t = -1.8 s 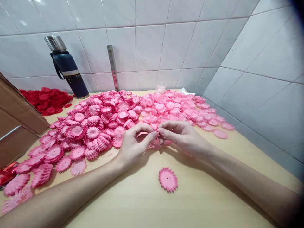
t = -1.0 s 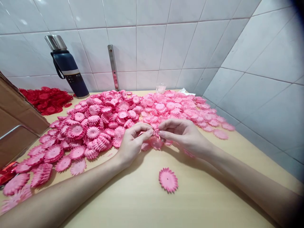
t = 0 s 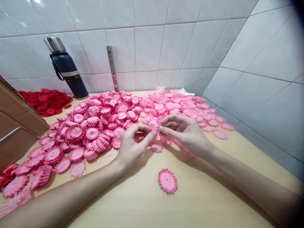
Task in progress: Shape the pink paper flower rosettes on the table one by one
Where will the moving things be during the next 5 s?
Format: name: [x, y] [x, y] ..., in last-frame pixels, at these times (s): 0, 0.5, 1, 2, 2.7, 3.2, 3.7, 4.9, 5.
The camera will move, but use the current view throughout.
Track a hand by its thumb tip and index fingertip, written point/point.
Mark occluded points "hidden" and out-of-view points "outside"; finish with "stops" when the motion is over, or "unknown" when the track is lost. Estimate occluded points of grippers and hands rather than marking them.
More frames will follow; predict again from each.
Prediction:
pink paper rosette stack: [155, 130] [154, 134] [154, 134] [154, 133] [154, 128] [154, 135] [154, 136] [154, 131] [154, 132]
left hand: [155, 133]/[154, 133] [155, 132]/[154, 135] [156, 132]/[156, 135] [154, 131]/[155, 135] [154, 131]/[152, 131] [156, 134]/[155, 138] [155, 132]/[153, 139] [157, 135]/[154, 135] [157, 134]/[155, 136]
right hand: [160, 131]/[163, 126] [158, 135]/[159, 130] [158, 137]/[158, 131] [159, 137]/[162, 131] [162, 128]/[164, 125] [158, 137]/[160, 131] [157, 139]/[159, 131] [158, 136]/[160, 130] [158, 137]/[159, 131]

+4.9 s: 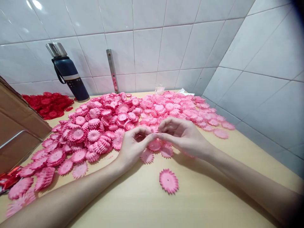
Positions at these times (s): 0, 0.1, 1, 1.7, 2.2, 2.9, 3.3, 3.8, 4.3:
pink paper rosette stack: [155, 132] [155, 133] [155, 135] [157, 134] [144, 135] [155, 133] [156, 133] [155, 134] [154, 135]
left hand: [158, 135]/[155, 136] [157, 135]/[156, 137] [157, 134]/[158, 138] [157, 135]/[156, 139] [145, 126]/[146, 132] [159, 137]/[154, 137] [158, 136]/[156, 138] [156, 134]/[156, 138] [155, 134]/[156, 138]
right hand: [159, 137]/[160, 131] [158, 138]/[159, 132] [158, 138]/[158, 134] [162, 133]/[163, 133] [168, 120]/[173, 117] [158, 134]/[158, 130] [159, 135]/[160, 130] [158, 137]/[161, 132] [157, 139]/[159, 132]

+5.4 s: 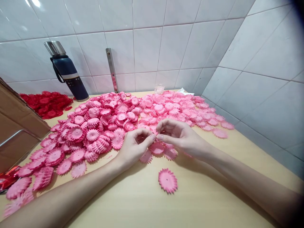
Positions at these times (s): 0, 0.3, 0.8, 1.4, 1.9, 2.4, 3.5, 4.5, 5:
pink paper rosette stack: [155, 134] [155, 134] [155, 132] [155, 128] [154, 132] [142, 133] [156, 133] stops
left hand: [158, 136]/[156, 140] [158, 136]/[154, 142] [157, 135]/[156, 141] [153, 132]/[150, 133] [153, 131]/[151, 137] [143, 125]/[141, 129] [156, 135]/[154, 138] [155, 132]/[154, 139] [156, 134]/[155, 140]
right hand: [157, 138]/[158, 133] [158, 138]/[157, 134] [158, 136]/[161, 128] [161, 126]/[164, 124] [158, 130]/[163, 127] [172, 114]/[180, 116] [157, 131]/[164, 130] [157, 134]/[162, 130] [157, 135]/[162, 130]

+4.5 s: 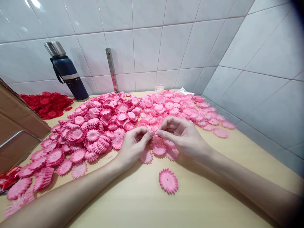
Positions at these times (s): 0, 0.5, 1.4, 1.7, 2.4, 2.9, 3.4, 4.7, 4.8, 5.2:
right hand: [157, 134]/[162, 130] [157, 135]/[162, 130] [158, 134]/[162, 131] [160, 130]/[169, 127] [160, 131]/[170, 127] [159, 131]/[168, 129] [157, 137]/[163, 129] [160, 131]/[173, 130] [159, 133]/[173, 131] [160, 131]/[175, 131]

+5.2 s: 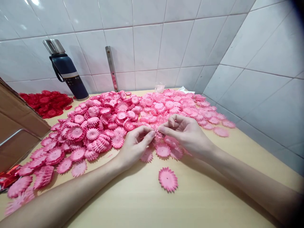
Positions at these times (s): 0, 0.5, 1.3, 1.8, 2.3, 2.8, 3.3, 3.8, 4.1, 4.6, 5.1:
pink serrated paper rosette: [168, 179] [168, 179] [168, 179] [168, 179] [168, 179] [162, 145] [156, 131] [156, 133] [156, 133] [157, 134] [156, 129]
left hand: [157, 133]/[157, 137] [157, 134]/[157, 138] [155, 133]/[156, 137] [159, 136]/[154, 140] [149, 128]/[146, 119] [150, 129]/[150, 124] [160, 140]/[157, 127] [159, 140]/[156, 130] [159, 141]/[157, 128] [161, 143]/[158, 129] [154, 135]/[151, 123]
right hand: [160, 129]/[175, 129] [159, 129]/[172, 129] [159, 127]/[168, 127] [158, 131]/[161, 129] [158, 154]/[159, 146] [159, 140]/[159, 140] [160, 130]/[161, 129] [159, 132]/[159, 131] [160, 138]/[159, 132] [158, 137]/[163, 132] [165, 126]/[169, 125]

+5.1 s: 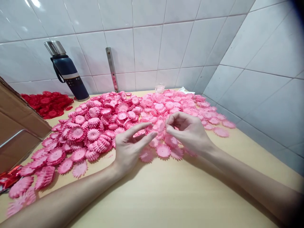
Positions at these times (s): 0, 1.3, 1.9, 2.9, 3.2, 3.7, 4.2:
pink serrated paper rosette: [157, 130] [155, 132] [150, 132] [157, 134] [157, 134] [154, 133] [155, 133]
left hand: [155, 136]/[151, 124] [159, 139]/[156, 126] [157, 137]/[150, 120] [161, 140]/[159, 127] [161, 140]/[159, 128] [155, 136]/[153, 125] [159, 139]/[156, 126]
right hand: [166, 127]/[169, 125] [160, 130]/[166, 130] [168, 121]/[170, 120] [159, 136]/[164, 128] [159, 137]/[167, 129] [163, 129]/[173, 124] [164, 124]/[168, 124]

